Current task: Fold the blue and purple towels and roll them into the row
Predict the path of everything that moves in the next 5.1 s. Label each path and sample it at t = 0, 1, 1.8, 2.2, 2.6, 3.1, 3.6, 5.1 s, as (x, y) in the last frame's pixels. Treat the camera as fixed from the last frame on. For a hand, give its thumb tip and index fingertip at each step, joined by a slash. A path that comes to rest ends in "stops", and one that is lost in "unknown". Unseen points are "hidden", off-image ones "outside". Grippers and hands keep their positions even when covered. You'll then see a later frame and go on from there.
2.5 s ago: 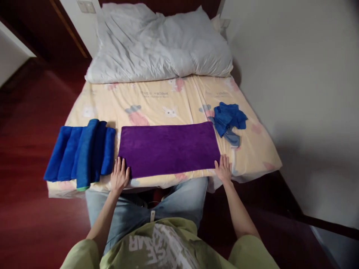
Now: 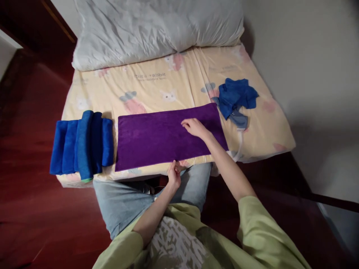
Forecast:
purple towel: (171, 137) (171, 135) (171, 133) (168, 131) (160, 135) (91, 71) (113, 62) (151, 134)
left hand: (175, 159)/(174, 168) (175, 159)/(172, 167) (174, 162)/(173, 165) (167, 166)/(166, 170) (114, 156)/(107, 162) unknown
right hand: (184, 125)/(180, 125) (165, 112)/(165, 108) (164, 107)/(166, 104) (163, 97)/(168, 94) (176, 69)/(186, 67) unknown

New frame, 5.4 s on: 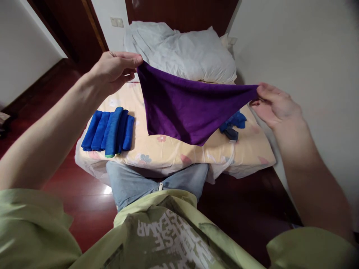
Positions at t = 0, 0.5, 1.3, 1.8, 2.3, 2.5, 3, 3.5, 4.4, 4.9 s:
purple towel: (186, 107) (189, 108) (182, 82) (168, 135) (169, 139) (170, 142) (170, 140) (170, 141) (168, 134) (171, 137)
left hand: (142, 64)/(140, 62) (133, 79)/(133, 72) (139, 56)/(135, 55) (148, 152)/(146, 150) (145, 157)/(143, 156) (146, 162)/(144, 162) (145, 135)/(145, 135) (152, 123)/(151, 123) (144, 138)/(144, 140) (147, 124)/(144, 127)
right hand: (250, 88)/(255, 90) (256, 100)/(263, 98) (226, 72)/(232, 72) (189, 151)/(194, 151) (194, 156)/(195, 156) (193, 159)/(195, 159) (194, 137)/(194, 137) unknown

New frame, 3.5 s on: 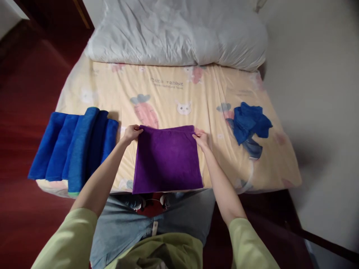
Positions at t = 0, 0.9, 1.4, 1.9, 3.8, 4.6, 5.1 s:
purple towel: (168, 158) (166, 164) (170, 171) (168, 157) (169, 142) (169, 148) (169, 152)
left hand: (144, 131)/(142, 130) (124, 179)/(125, 178) (129, 152)/(126, 151) (137, 127)/(136, 127) (146, 116)/(144, 112) (139, 173)/(139, 167) (130, 176)/(134, 170)

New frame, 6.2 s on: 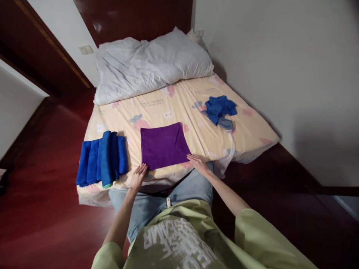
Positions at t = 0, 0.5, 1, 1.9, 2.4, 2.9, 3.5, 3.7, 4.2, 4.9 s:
purple towel: (164, 146) (165, 146) (164, 143) (163, 144) (163, 144) (163, 144) (163, 144) (163, 144) (165, 153) (165, 151)
left hand: (143, 173)/(148, 166) (142, 170)/(145, 166) (140, 161)/(141, 161) (142, 161)/(142, 162) (142, 162)/(142, 163) (142, 162)/(142, 162) (145, 169)/(147, 162) (146, 167)/(147, 160) (143, 178)/(149, 172) (143, 169)/(144, 169)
right hand: (193, 161)/(185, 158) (193, 160)/(188, 158) (190, 151)/(191, 155) (190, 151)/(191, 154) (189, 151)/(190, 154) (189, 152)/(190, 153) (190, 159)/(186, 154) (189, 158)/(186, 153) (194, 165)/(188, 162) (191, 157)/(192, 159)

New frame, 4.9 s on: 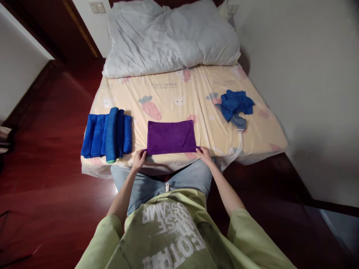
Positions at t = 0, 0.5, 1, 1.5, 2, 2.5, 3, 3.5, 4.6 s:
left hand: (146, 152)/(147, 152) (147, 151)/(146, 149) (147, 151)/(146, 149) (148, 153)/(151, 150) (150, 153)/(154, 148) (147, 157)/(151, 152) (147, 145)/(146, 146) (147, 144)/(146, 144) (148, 157)/(153, 152)
right hand: (196, 148)/(196, 151) (195, 146)/(196, 151) (194, 147)/(196, 151) (196, 150)/(194, 147) (193, 151)/(189, 146) (195, 155)/(190, 151) (194, 144)/(194, 146) (193, 144)/(194, 146) (195, 155)/(189, 149)

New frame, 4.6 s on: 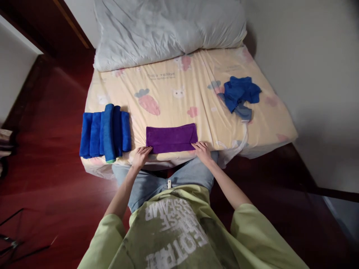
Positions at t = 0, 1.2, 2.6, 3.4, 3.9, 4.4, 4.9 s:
purple towel: (172, 139) (172, 137) (172, 139) (172, 139) (171, 138) (173, 150) (120, 137)
left hand: (148, 156)/(153, 149) (147, 141)/(146, 141) (147, 145)/(147, 142) (150, 144)/(152, 138) (148, 142)/(153, 138) (151, 161)/(154, 156) (109, 170)/(111, 162)
right hand: (197, 150)/(190, 145) (194, 138)/(195, 141) (196, 141)/(195, 138) (192, 142)/(189, 137) (193, 139)/(190, 138) (194, 144)/(188, 144) (134, 108)/(132, 109)

